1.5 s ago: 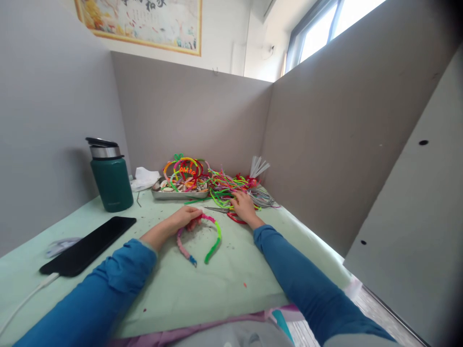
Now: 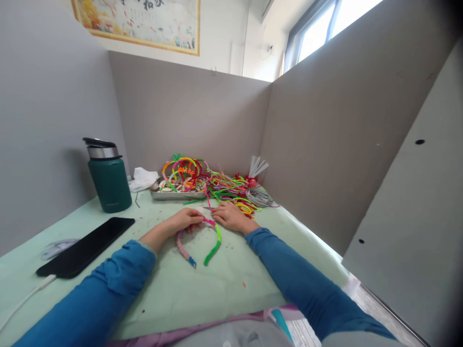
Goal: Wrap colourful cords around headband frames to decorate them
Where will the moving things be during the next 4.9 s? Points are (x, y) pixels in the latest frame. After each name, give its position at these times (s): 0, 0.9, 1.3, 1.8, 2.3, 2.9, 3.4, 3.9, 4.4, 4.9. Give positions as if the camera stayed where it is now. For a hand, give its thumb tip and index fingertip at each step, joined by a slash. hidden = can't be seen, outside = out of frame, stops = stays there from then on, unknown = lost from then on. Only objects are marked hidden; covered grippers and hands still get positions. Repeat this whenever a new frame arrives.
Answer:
left hand: (207, 219)/(203, 224) (208, 219)/(205, 222) (207, 220)/(205, 222) (207, 221)/(206, 223) (208, 221)/(206, 223) (204, 208)/(205, 218) (208, 221)/(206, 223) stops
right hand: (214, 217)/(212, 218) (221, 207)/(223, 208) (220, 211)/(223, 211) (220, 211)/(217, 210) (221, 211)/(220, 210) (220, 207)/(221, 206) (242, 193)/(241, 192) (252, 201)/(256, 201) stops

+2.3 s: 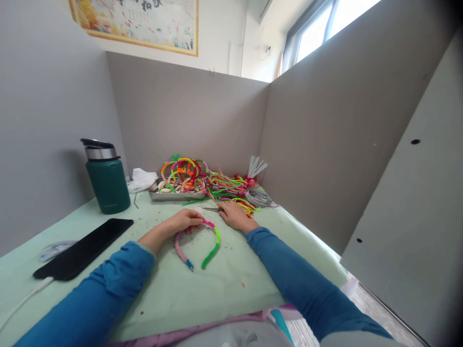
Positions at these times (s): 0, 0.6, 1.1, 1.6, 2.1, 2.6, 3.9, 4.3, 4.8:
left hand: (206, 222)/(204, 224) (203, 209)/(204, 218) (206, 222)/(204, 224) stops
right hand: (219, 212)/(218, 210) (218, 208)/(220, 207) (240, 193)/(239, 192) (250, 201)/(255, 201) (253, 198)/(254, 198) (251, 199)/(253, 198) (224, 205)/(223, 199) (224, 190)/(224, 187) (222, 197)/(220, 189)

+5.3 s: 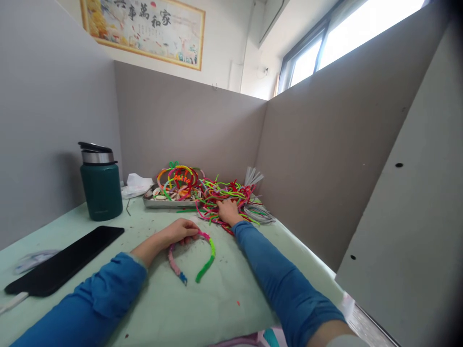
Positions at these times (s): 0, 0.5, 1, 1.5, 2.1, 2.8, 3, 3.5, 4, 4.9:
right hand: (220, 208)/(218, 204) (237, 208)/(233, 207) (232, 211)/(229, 205) (232, 211)/(229, 206) (230, 209)/(226, 204) unknown

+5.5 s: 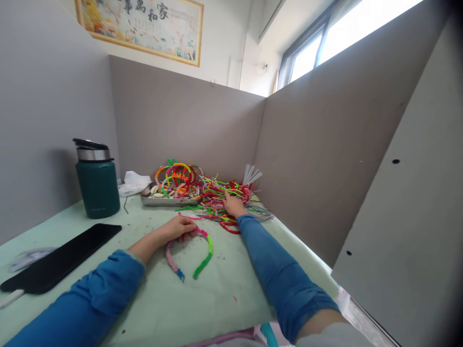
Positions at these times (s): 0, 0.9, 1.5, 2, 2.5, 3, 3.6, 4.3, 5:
long lime pipe cleaner: hidden hidden (202, 207) (201, 222) (209, 220) (210, 220) (210, 220) (210, 220) hidden
green pipe cleaner: hidden hidden hidden hidden hidden hidden hidden (248, 181) (193, 230)
left hand: (199, 226)/(195, 235) (199, 218)/(195, 232) (196, 229)/(198, 230) (197, 225)/(201, 223) (199, 220)/(195, 233) stops
right hand: (224, 201)/(225, 195) (220, 206)/(225, 201) (210, 207)/(202, 201) (210, 224)/(206, 227) (218, 219)/(218, 222) (236, 195)/(235, 196) (230, 209)/(223, 206) (243, 187)/(242, 188) (195, 223)/(193, 224)

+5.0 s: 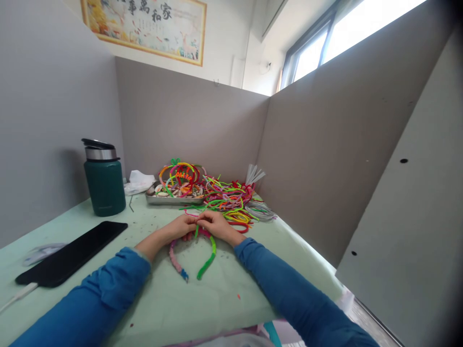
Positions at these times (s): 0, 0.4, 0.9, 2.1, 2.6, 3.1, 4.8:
green pipe cleaner: (198, 228) (202, 223) (202, 207) hidden hidden hidden hidden
left hand: (202, 228)/(198, 232) (203, 226)/(198, 233) (203, 230)/(199, 233) (204, 218)/(204, 229) (206, 229)/(203, 234) (207, 229)/(203, 233) (203, 212)/(204, 229)
right hand: (199, 222)/(197, 223) (202, 220)/(198, 221) (203, 224)/(192, 218) (231, 201)/(226, 195) (209, 216)/(202, 212) (240, 205)/(238, 201) (236, 196)/(236, 192)

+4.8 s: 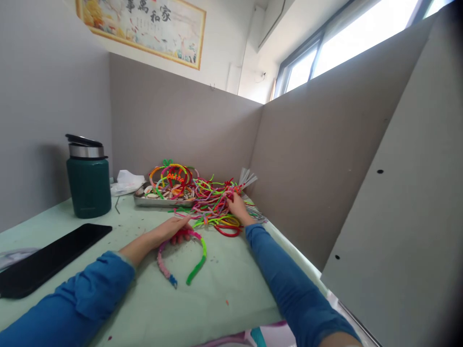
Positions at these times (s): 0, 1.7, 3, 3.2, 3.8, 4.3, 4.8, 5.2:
multicolour wrapped headband: (195, 234) (194, 234) (195, 232) (195, 232) (195, 234) (196, 234) (200, 230) (201, 226)
orange pipe cleaner: hidden hidden (191, 212) (190, 211) (191, 213) (191, 212) (196, 213) (201, 210)
left hand: (194, 215)/(194, 233) (197, 225)/(190, 237) (193, 230)/(193, 230) (190, 235)/(193, 230) (193, 235)/(188, 237) (196, 231)/(189, 237) (197, 228)/(191, 235) (199, 225)/(197, 229)

